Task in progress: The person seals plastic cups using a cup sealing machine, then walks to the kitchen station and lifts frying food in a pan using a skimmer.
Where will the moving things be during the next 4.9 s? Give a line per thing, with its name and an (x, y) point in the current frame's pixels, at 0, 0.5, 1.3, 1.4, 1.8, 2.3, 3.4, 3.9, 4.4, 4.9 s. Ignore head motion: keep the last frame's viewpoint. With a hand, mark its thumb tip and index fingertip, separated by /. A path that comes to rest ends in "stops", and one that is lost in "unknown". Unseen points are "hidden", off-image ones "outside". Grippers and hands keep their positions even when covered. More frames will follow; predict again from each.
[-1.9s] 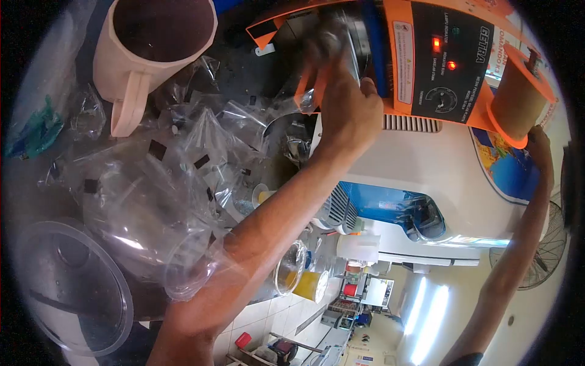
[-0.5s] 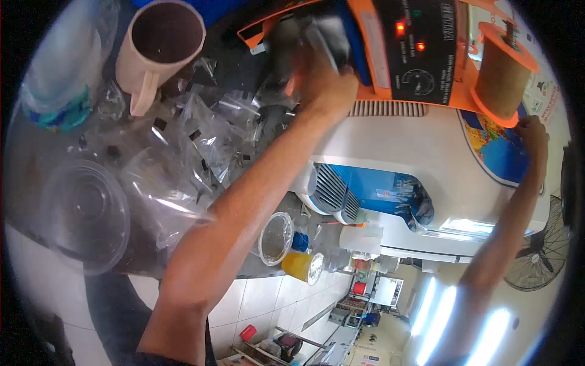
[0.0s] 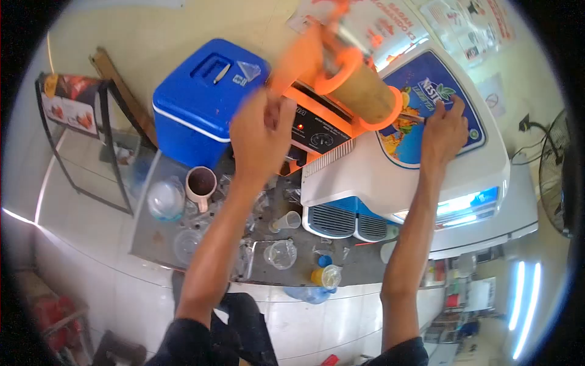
metal sealer lever with black grip: (416, 118) (422, 121) (374, 164) (380, 159) (373, 160) (375, 156) (404, 158) (418, 129) (410, 93) hidden
left hand: (293, 107)/(287, 107) (327, 49)/(325, 48) (323, 44)/(323, 44) (320, 43)/(322, 45) (319, 39)/(321, 42) (323, 39)/(324, 41) (330, 43)/(325, 41) (312, 44)/(316, 39) (310, 45)/(312, 42) (433, 277)/(430, 254)
right hand: (441, 99)/(452, 101) (463, 142)/(441, 141) (397, 206)/(375, 206) (401, 208)/(378, 205) (393, 197)/(372, 198) (394, 206)/(373, 200) (412, 181)/(404, 176) (425, 142)/(426, 141) (440, 52)/(440, 49) (343, 349)/(342, 343)

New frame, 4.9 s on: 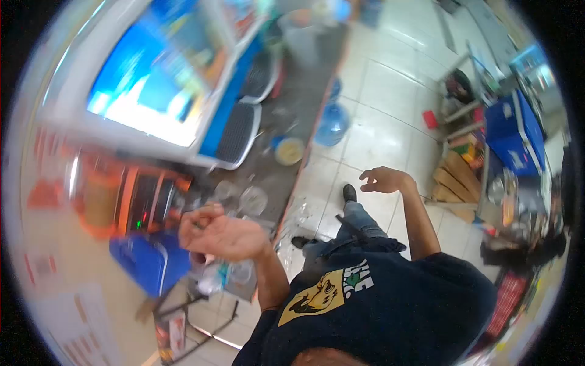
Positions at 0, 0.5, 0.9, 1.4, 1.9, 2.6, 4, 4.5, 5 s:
right hand: (362, 187)/(361, 176) (458, 89)/(453, 86) (453, 64)/(451, 66) (451, 43)/(452, 46) (440, 2)/(439, 3) outside outside stops

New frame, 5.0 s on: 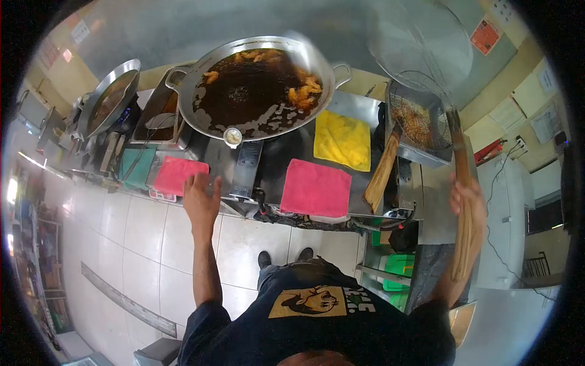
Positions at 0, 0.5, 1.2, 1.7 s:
wire skimmer with wooden handle: (451, 112) (339, 30) (305, 108) (263, 108)
left hand: (222, 181)/(210, 180) (250, 159)/(234, 138) (242, 163)/(235, 140) (236, 157)/(234, 141)
right hand: (458, 176)/(452, 172) (378, 68)/(381, 65) (314, 103)/(318, 111) (268, 96)/(261, 112)

